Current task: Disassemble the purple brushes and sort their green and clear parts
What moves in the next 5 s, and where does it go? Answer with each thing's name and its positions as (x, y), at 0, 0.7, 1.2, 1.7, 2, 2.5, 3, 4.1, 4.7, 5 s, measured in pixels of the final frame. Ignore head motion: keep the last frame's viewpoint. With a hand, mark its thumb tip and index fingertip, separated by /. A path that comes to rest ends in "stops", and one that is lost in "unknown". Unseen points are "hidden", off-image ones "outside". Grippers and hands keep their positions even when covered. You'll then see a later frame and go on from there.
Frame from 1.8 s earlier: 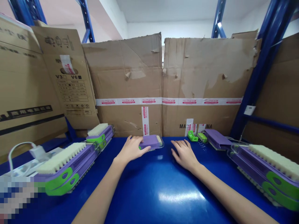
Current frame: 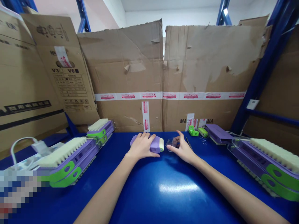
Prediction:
purple brush body with white bristles: (148, 145) (147, 144) (148, 144) (151, 144) (151, 143) (148, 142) (146, 138) stops
small dark screwdriver: hidden (191, 146) (191, 146) (191, 146) (189, 144) (188, 142) (171, 133) (175, 136) (168, 140) (168, 140)
left hand: (158, 158)/(156, 136) (159, 157)/(155, 136) (160, 157)/(156, 136) (163, 157)/(160, 137) (165, 155)/(160, 134) (162, 148)/(155, 134) (159, 143)/(154, 132) (161, 137)/(161, 134) stops
right hand: (168, 145)/(175, 131) (168, 152)/(174, 131) (170, 146)/(177, 130) (163, 153)/(163, 135) (167, 148)/(167, 132) (191, 145)/(187, 139) (175, 136)/(171, 131) (175, 136)/(173, 133) (171, 142)/(165, 136) (171, 144)/(165, 137)

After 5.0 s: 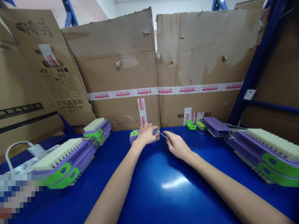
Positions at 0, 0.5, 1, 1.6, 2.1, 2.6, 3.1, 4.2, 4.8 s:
clear plastic cap: (169, 137) (169, 137) (169, 137) (169, 137) (169, 137) (169, 137) (169, 137) (172, 136) (175, 133)
small dark screwdriver: (164, 136) (165, 136) (164, 137) (171, 128) (180, 132) (179, 132) (178, 132) (178, 132) (179, 135)
small cream and green brush tip: (158, 135) (158, 135) (158, 135) (157, 135) (165, 130) (169, 132) (169, 133) (171, 136) (175, 130)
left hand: (159, 133)/(159, 130) (159, 133)/(158, 130) (159, 134)/(158, 131) (161, 133)/(156, 131) (166, 133)/(166, 128) (168, 133)/(168, 128) (170, 132)/(169, 127) (177, 139)/(170, 133) (168, 144)/(174, 134)
right hand: (168, 139)/(162, 132) (169, 139)/(163, 131) (168, 142)/(162, 131) (176, 133)/(172, 123) (182, 134)/(181, 126) (182, 134)/(181, 126) (181, 135)/(180, 127) (181, 135)/(179, 127) (172, 135)/(172, 131)

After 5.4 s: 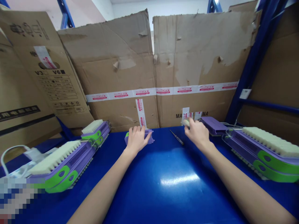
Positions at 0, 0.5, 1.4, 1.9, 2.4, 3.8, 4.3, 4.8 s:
purple brush body with white bristles: (139, 138) (138, 137) (139, 136) (139, 136) (139, 136) (153, 136) (155, 141) (157, 142)
clear plastic cap: (186, 126) hidden hidden hidden hidden (207, 135) stops
small cream and green brush tip: (186, 123) (201, 128) (202, 131) (202, 131) (203, 131) (206, 133) stops
green U-shaped end clip: (127, 134) (127, 134) (127, 134) (127, 134) (127, 134) (139, 135) (145, 147) (147, 147)
left hand: (150, 133)/(144, 130) (150, 135)/(144, 130) (150, 136)/(145, 129) (150, 136)/(145, 130) (150, 136)/(145, 130) (158, 142)/(158, 133) (152, 144)/(148, 131) (149, 152)/(149, 133)
right hand: (187, 126)/(188, 120) (203, 131)/(205, 127) (205, 134)/(204, 132) (205, 133)/(205, 131) (206, 132)/(206, 130) (164, 143)/(161, 128) (170, 142)/(162, 130) (175, 141)/(163, 129)

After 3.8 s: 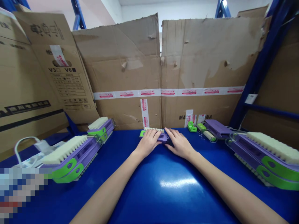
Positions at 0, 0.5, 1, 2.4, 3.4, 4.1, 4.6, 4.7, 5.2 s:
purple brush body with white bristles: (156, 136) (158, 140) (159, 141) (164, 141) (164, 139) stops
green U-shaped end clip: (143, 133) (148, 146) (150, 146) (154, 143) (154, 139) stops
left hand: (161, 142)/(162, 133) (155, 143)/(151, 130) (152, 151)/(153, 132) (158, 144)/(155, 132) (158, 143)/(156, 131) (157, 141)/(159, 133) (158, 140)/(158, 132) stops
right hand: (167, 143)/(164, 128) (173, 143)/(166, 130) (178, 142)/(167, 129) (166, 144)/(169, 127) (165, 142)/(170, 126) stops

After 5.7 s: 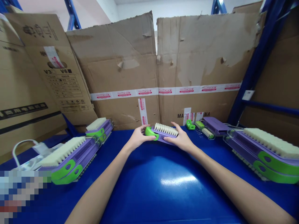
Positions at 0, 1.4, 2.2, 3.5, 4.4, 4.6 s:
green U-shaped end clip: (150, 133) (146, 138) stops
thin metal spring: hidden hidden (156, 128) (164, 129) (157, 122) (158, 122)
small green plastic insert: hidden hidden (168, 131) (177, 131) (194, 123) (201, 125)
left hand: (156, 139)/(152, 127) (147, 131)/(147, 131) (146, 123)/(145, 127) (156, 133)/(156, 130) (150, 128)/(150, 135) (151, 128)/(150, 135)
right hand: (165, 139)/(171, 122) (165, 140)/(171, 123) (165, 135)/(168, 121) (175, 123)/(172, 122) (192, 123)/(195, 119) (200, 125)/(203, 123)

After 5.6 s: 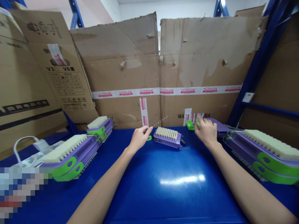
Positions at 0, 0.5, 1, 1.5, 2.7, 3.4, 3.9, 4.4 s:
green U-shaped end clip: (149, 138) (148, 135) (146, 133) (145, 131) (146, 134) (159, 126) (174, 120) (190, 131)
thin metal spring: (160, 122) (161, 130) (175, 116) (198, 126) hidden (202, 136) (202, 136) hidden
left hand: (152, 128)/(151, 134) (157, 133)/(156, 131) (157, 132)/(155, 131) (157, 135)/(156, 134) (148, 140)/(148, 137) (160, 136)/(160, 133) (160, 137)/(159, 131) (155, 136)/(153, 131)
right hand: (196, 124)/(197, 118) (170, 134)/(165, 128) (181, 126)/(180, 119) (199, 127)/(201, 127) (195, 126)/(195, 124) (165, 134)/(164, 127) (178, 126)/(175, 126) (195, 133)/(192, 134)

